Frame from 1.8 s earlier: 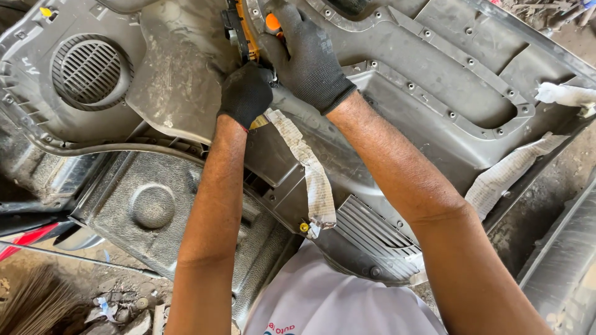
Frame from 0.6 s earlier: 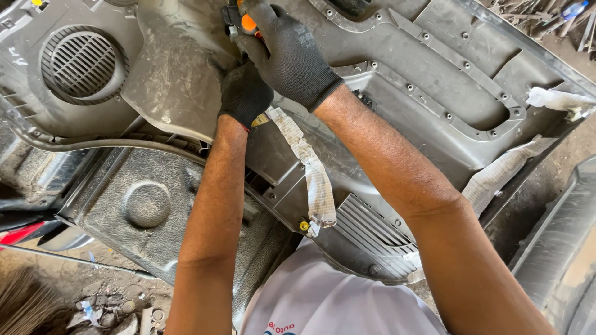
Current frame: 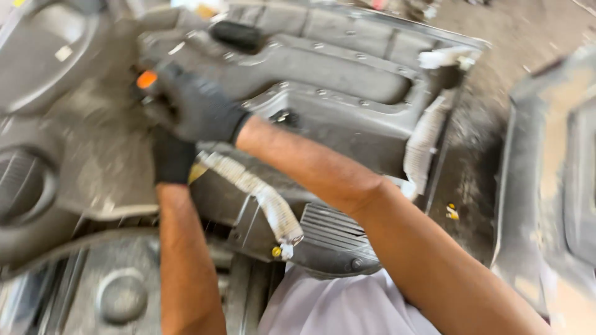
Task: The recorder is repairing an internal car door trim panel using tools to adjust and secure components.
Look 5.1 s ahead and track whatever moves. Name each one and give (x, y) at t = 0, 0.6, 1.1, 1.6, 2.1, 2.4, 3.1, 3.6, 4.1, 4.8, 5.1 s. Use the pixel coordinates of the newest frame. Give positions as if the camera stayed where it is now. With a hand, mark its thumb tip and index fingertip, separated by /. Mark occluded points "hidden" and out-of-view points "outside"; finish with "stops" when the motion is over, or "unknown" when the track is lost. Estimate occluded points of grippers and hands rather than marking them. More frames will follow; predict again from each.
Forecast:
orange and black screwdriver: (148, 84) (154, 71) (158, 61) (150, 70) (154, 66) (147, 71) (160, 67) (158, 59) (151, 57) (157, 67) (158, 64)
left hand: (191, 118)/(183, 103) (208, 107)/(194, 88) (204, 110)/(192, 91) (201, 109)/(191, 89) (197, 119)/(191, 100) (193, 117)/(187, 98) (200, 115)/(192, 94) (193, 117)/(186, 98) stops
right hand: (149, 106)/(144, 64) (165, 77)/(160, 47) (154, 71)/(153, 44) (146, 85)/(147, 58) (146, 87)/(139, 56) (140, 85)/(135, 56) (155, 87)/(151, 48) (151, 78)/(148, 43) (142, 71)/(142, 40) (150, 77)/(144, 46) (150, 81)/(152, 55)

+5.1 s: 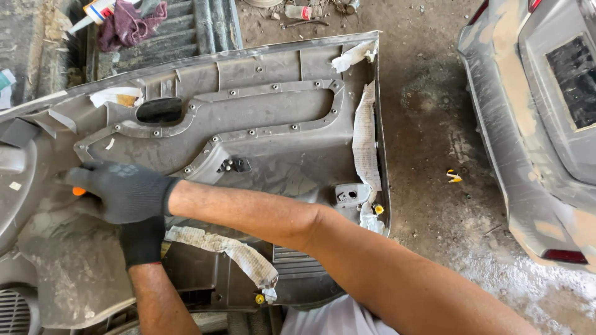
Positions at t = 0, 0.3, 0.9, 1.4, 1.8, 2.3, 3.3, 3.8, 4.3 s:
orange and black screwdriver: (80, 191) (78, 199) (82, 201) (79, 190) (80, 197) (75, 181) (79, 197) (78, 202) (87, 203)
right hand: (80, 209)/(71, 186) (80, 211)/(72, 189) (84, 210)/(74, 192) (81, 206)/(68, 188) (84, 207)/(64, 197) (79, 194)/(74, 177) (80, 208)/(73, 187) (84, 212)/(77, 195) (84, 214)/(65, 197)

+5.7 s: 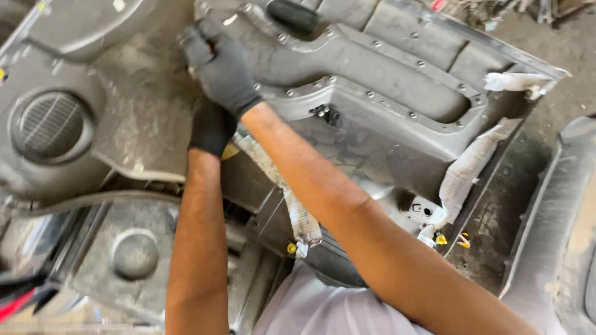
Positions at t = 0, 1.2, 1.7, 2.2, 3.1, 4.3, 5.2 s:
orange and black screwdriver: hidden hidden (200, 75) (320, 157) (489, 272) (522, 184) (490, 142)
white scrap of masking tape: (440, 217) (440, 217) (440, 217) (440, 217) (440, 217) (430, 168) (404, 187)
left hand: (235, 97)/(235, 92) (226, 100)/(222, 101) (227, 101)/(222, 104) (228, 105)/(226, 96) (454, 149)/(451, 136) (456, 173)/(453, 169) (440, 194)/(430, 181)
right hand: (187, 37)/(189, 49) (161, 51)/(156, 58) (169, 46)/(160, 57) (177, 61)/(167, 50) (477, 260)/(479, 259) (503, 180)/(500, 168) (477, 138)/(475, 122)

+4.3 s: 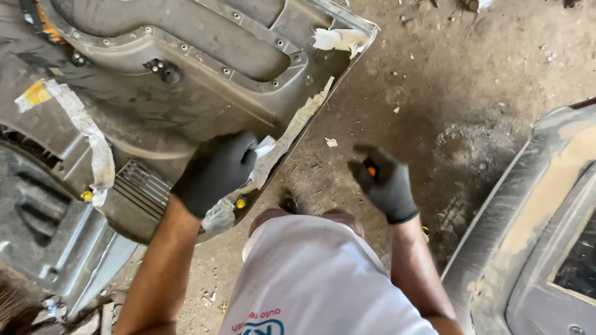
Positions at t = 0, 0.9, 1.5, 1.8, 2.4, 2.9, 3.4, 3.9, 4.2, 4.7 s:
orange and black screwdriver: (372, 171) (311, 119) (331, 128) (373, 146) (384, 132) (401, 108) (399, 102) (412, 113) (413, 130) (422, 136)
gray car door trim panel: (98, 79) (98, 79) (98, 79) (98, 79) (95, 110) (118, 129) (136, 134) (127, 133) (113, 128) (92, 108)
white scrap of masking tape: (264, 147) (240, 177) (294, 116) (317, 166) (328, 172) hidden hidden hidden (321, 148) (321, 148)
left hand: (255, 153)/(252, 148) (234, 175)/(229, 160) (298, 105)/(296, 100) (340, 143)/(345, 128) (370, 82)/(374, 69) (366, 98)/(374, 80) (364, 100)/(366, 91) (369, 104)/(377, 94) (373, 108)/(383, 94) (363, 99)/(363, 95)
right hand: (346, 166)/(352, 151) (291, 114)/(295, 96) (312, 125)/(313, 120) (351, 140)/(348, 126) (370, 133)/(371, 112) (380, 105)/(381, 86) (379, 99)/(378, 93) (391, 107)/(394, 94) (418, 106)/(413, 92) (454, 110)/(439, 107)

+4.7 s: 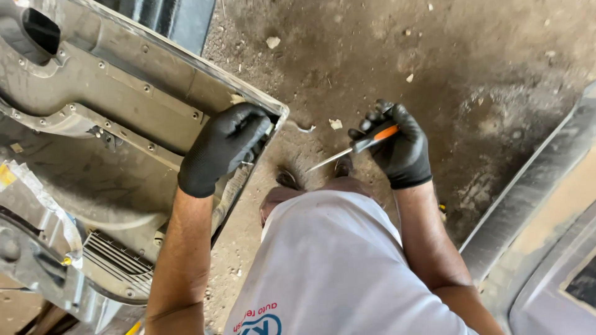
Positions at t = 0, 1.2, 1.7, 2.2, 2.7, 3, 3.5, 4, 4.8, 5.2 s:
orange and black screwdriver: (359, 145) (399, 153) (354, 176) (345, 170) (342, 169) (351, 164) (341, 164) (335, 169) (339, 159) (333, 166)
gray car door trim panel: (61, 149) (32, 139) (34, 152) (30, 143) (37, 144) (39, 147) (59, 144) (57, 151) stops
left hand: (262, 125)/(266, 117) (299, 103)/(302, 99) (287, 110)/(288, 105) (284, 119)/(282, 123) (283, 117)/(282, 116) (281, 118)/(278, 121) (275, 121)/(274, 124) (269, 119)/(269, 112) (275, 117)/(274, 117) (271, 120)/(273, 115)
right hand: (397, 109)/(378, 106) (457, 159)/(443, 133) (362, 193)/(360, 172) (353, 187)/(352, 165) (351, 185)/(346, 164) (371, 169)/(345, 163) (354, 179)/(339, 161) (342, 181)/(336, 162) (342, 174)/(340, 157) (340, 168)/(330, 166)

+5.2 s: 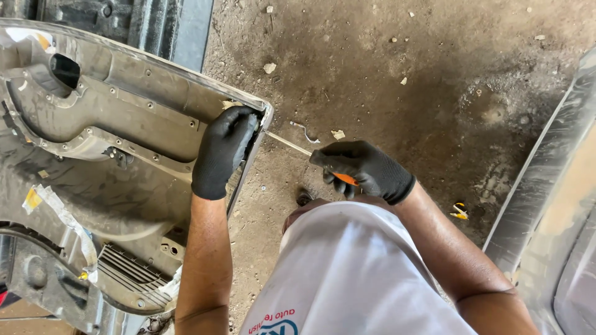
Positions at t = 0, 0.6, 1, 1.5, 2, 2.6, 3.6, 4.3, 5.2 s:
gray car door trim panel: (74, 170) (87, 164) (86, 164) (83, 166) (82, 168) (77, 173) stops
left hand: (253, 118)/(256, 114) (250, 119)/(254, 111) (254, 119)/(257, 112) (253, 117)/(257, 112) (256, 120)/(259, 114) (254, 120)/(258, 112) (255, 124)/(258, 115) (255, 126)/(258, 116) (262, 134)/(267, 121)
right hand: (323, 159)/(315, 160) (318, 172)/(314, 150) (322, 169)/(309, 161) (315, 166)/(320, 159) (318, 163)/(314, 162) (322, 161)/(315, 160) (321, 170)/(313, 156) (322, 165)/(322, 159) (333, 163)/(326, 161)

